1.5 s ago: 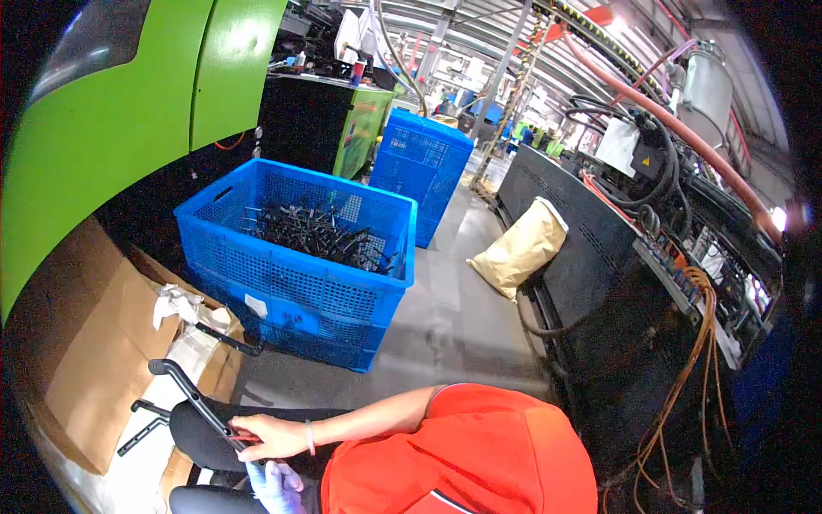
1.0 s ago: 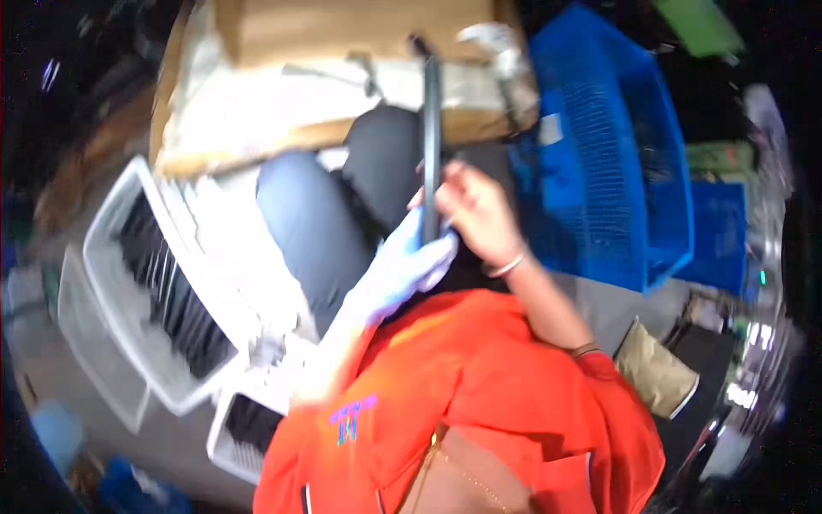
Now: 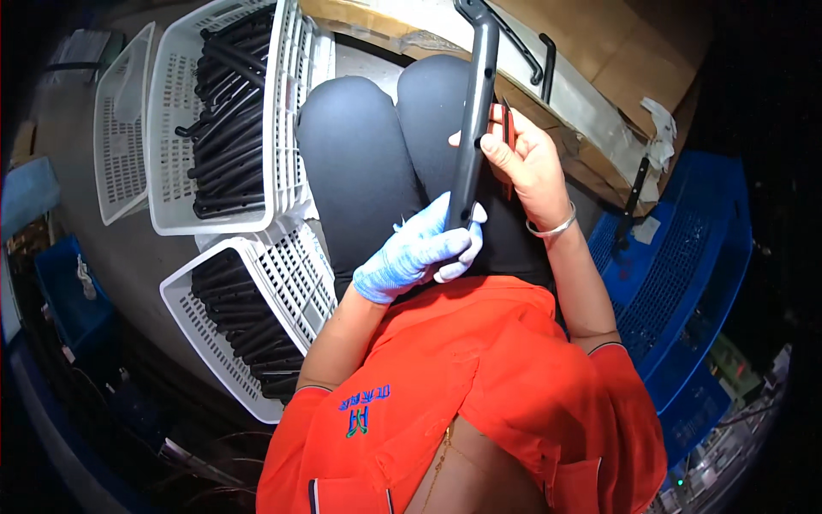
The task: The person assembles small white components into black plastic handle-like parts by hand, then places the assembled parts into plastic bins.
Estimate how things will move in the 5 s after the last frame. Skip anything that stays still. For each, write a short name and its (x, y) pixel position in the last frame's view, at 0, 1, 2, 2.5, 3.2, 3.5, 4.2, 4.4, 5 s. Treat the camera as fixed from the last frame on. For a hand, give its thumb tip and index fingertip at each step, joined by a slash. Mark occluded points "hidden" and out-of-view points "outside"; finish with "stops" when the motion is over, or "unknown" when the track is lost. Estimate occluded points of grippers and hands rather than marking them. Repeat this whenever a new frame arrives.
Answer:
black plastic handle: (477, 113) (451, 201) (457, 215) (457, 215) (447, 193) (443, 116) (431, 93) stops
red utility knife: (509, 131) (495, 106) (501, 127) (503, 127) (518, 103) (545, 95) (482, 122) stops
left hand: (466, 234)/(482, 218) (470, 148)/(459, 110) (487, 130)/(485, 108) (490, 124)/(484, 115) (455, 113)/(445, 102) (369, 98)/(382, 94) (473, 128)/(458, 93) (477, 127)/(456, 94) (474, 126)/(457, 103)
right hand: (485, 132)/(470, 109) (465, 121)/(457, 95) (520, 135)/(505, 116) (517, 134)/(503, 114) (526, 110)/(517, 95) (549, 103)/(539, 86) (507, 133)/(490, 113) (509, 131)/(487, 113) (516, 137)/(484, 117)

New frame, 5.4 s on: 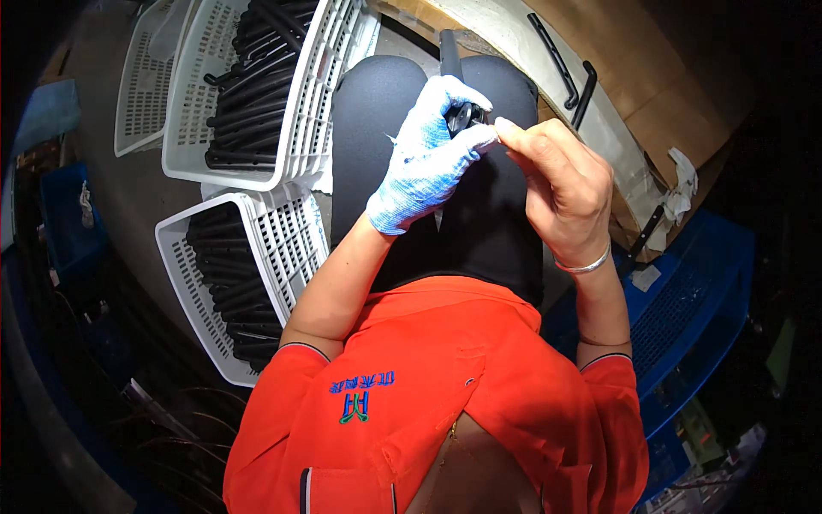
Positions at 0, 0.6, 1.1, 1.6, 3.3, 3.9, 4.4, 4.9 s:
black plastic handle: (456, 90) (449, 91) (454, 92) (453, 93) (419, 201) (448, 212) stops
red utility knife: (500, 134) (496, 136) (528, 125) (517, 119) (508, 107) (495, 130) stops
left hand: (492, 134)/(482, 109) (490, 134)/(475, 108) (492, 142)/(477, 102) (493, 144)/(480, 96) (385, 93)/(419, 87) (482, 132)/(481, 106) (491, 132)/(491, 112) (491, 130)/(486, 123)
right hand: (540, 158)/(508, 127) (530, 156)/(503, 129) (517, 128)/(514, 109) (510, 126)/(516, 116) (519, 127)/(515, 100) (523, 146)/(504, 123) (531, 154)/(505, 129) (525, 162)/(503, 137)

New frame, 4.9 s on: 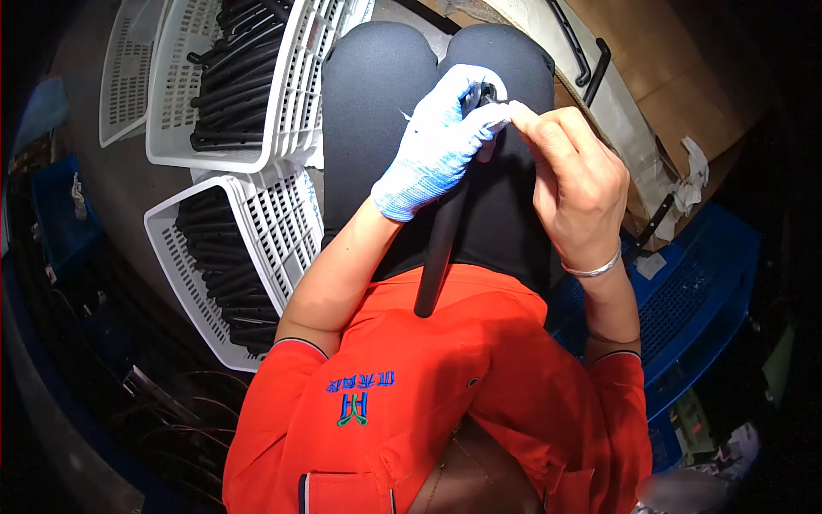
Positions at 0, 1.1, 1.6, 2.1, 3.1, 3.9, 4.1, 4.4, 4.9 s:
black plastic handle: (452, 203) (452, 214) (462, 181) (414, 148) (258, 311) hidden hidden hidden hidden
red utility knife: (510, 114) (560, 113) (614, 125) hidden hidden outside (653, 64) (619, 56) (579, 51)
thin black plastic sprue: hidden hidden hidden hidden outside outside (621, 24) hidden hidden
left hand: (506, 109)/(500, 99) (483, 154)/(501, 138) (536, 204)/(543, 150) (512, 174)/(523, 116) (215, 309)/(216, 307) (181, 264)/(169, 272) (184, 170)/(164, 165) (331, 47)/(311, 28) (357, 64)/(353, 44)
right hand: (545, 147)/(522, 118) (513, 116)/(518, 97) (565, 120)/(558, 103) (555, 111)/(547, 88) (564, 85)/(551, 79) outside (661, 73)/(662, 67) (738, 360)/(734, 371) (575, 61)/(582, 57)

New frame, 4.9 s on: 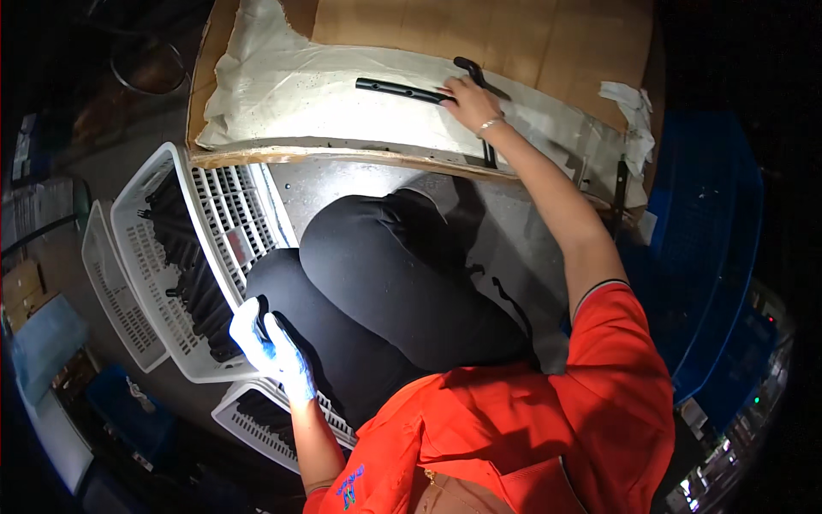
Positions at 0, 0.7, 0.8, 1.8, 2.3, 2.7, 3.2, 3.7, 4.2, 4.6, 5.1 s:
red utility knife: (446, 90) (446, 220) (428, 246) (391, 335) (381, 326) (398, 315) (399, 322) (410, 342) (402, 353) stops
black plastic handle: (408, 91) (359, 352) (352, 375) (321, 356) (323, 341) (333, 392) (333, 390) (324, 399) stops
left hand: (268, 314)/(255, 303) (370, 326)/(331, 280) (380, 332)/(354, 290) (385, 338)/(369, 315) (381, 328)/(379, 317) (370, 342)/(406, 346) (356, 345)/(389, 342) (390, 362)/(391, 338) (402, 364)/(391, 335) (399, 358)/(392, 335) (392, 357)/(393, 336)
right hand: (449, 103)/(453, 92) (448, 213)/(428, 198) (434, 233)/(411, 217) (413, 333)/(390, 338) (405, 324)/(389, 326) (375, 334)/(363, 302) (381, 349)/(365, 310) (417, 346)/(398, 329) (431, 356)/(407, 358) stops

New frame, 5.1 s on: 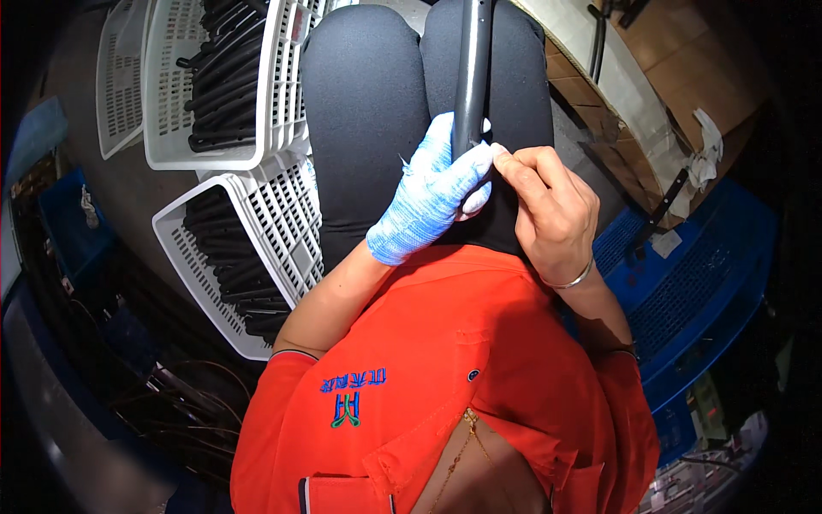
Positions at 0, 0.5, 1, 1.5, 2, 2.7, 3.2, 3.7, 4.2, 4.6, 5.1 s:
red utility knife: (493, 154) (565, 65) (536, 97) (532, 61) (513, 60) (507, 54) (567, 40) (572, 54) (508, 89) (508, 83) (505, 77)
black plastic handle: (473, 71) (508, 69) (475, 137) (461, 146) (461, 143) (460, 143) (424, 128) (421, 19) (442, 32) stops
left hand: (487, 148)/(487, 135) (499, 171)/(477, 147) (512, 112)/(481, 24) (499, 71)/(499, 24) (501, 63)/(501, 30) (503, 57)/(494, 42) (422, 41)/(414, 20) (456, 67)/(439, 33) (508, 101)/(488, 48) (501, 92)/(487, 54) (503, 89)/(482, 58)
right hand: (524, 180)/(505, 154) (542, 68)/(552, 40) (507, 105)/(510, 52) (558, 82)/(546, 49) (562, 94)/(523, 54) (556, 89)/(516, 50) (580, 58)/(567, 29) (584, 72)/(579, 41) (528, 111)/(518, 75) (541, 111)/(515, 75) (546, 109)/(523, 79)

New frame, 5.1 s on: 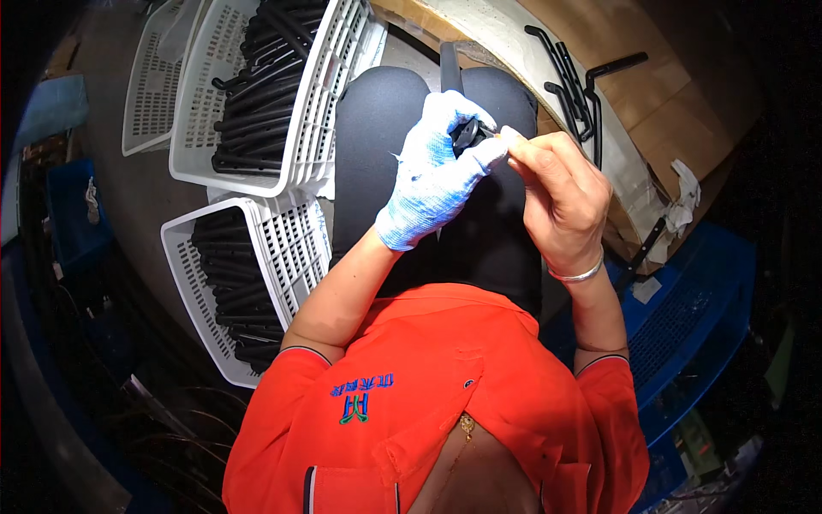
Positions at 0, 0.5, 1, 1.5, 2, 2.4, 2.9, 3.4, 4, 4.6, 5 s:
red utility knife: (501, 139) (548, 145) (584, 134) (607, 128) (603, 137) (599, 151) (588, 154) (575, 139) (654, 131) (606, 121) (588, 128)
black plastic handle: (456, 100) (450, 100) (440, 94) (219, 56) outside hidden hidden hidden hidden hidden hidden
black plastic handle: (565, 105) (565, 105) (565, 105) (565, 105) (565, 105) (565, 105) (565, 105) (568, 129) (645, 99) (562, 114) (543, 126)
left hand: (499, 148)/(485, 124) (508, 168)/(490, 92) (494, 157)/(490, 106) (176, 51)/(183, 51) outside (309, 19)/(268, 34) (288, 11)/(273, 19) (296, 16)/(292, 24) (318, 6)/outside (540, 208)/(552, 177) (525, 188)/(521, 183)
right hand: (529, 164)/(513, 140) (538, 156)/(538, 133) (516, 128)/(522, 136) (589, 123)/(580, 132) (587, 135)/(582, 140) (586, 146)/(580, 147) (584, 146)/(576, 153) (569, 148)/(576, 141) (647, 101)/(640, 94) (594, 105)/(562, 78) (569, 111)/(544, 89)

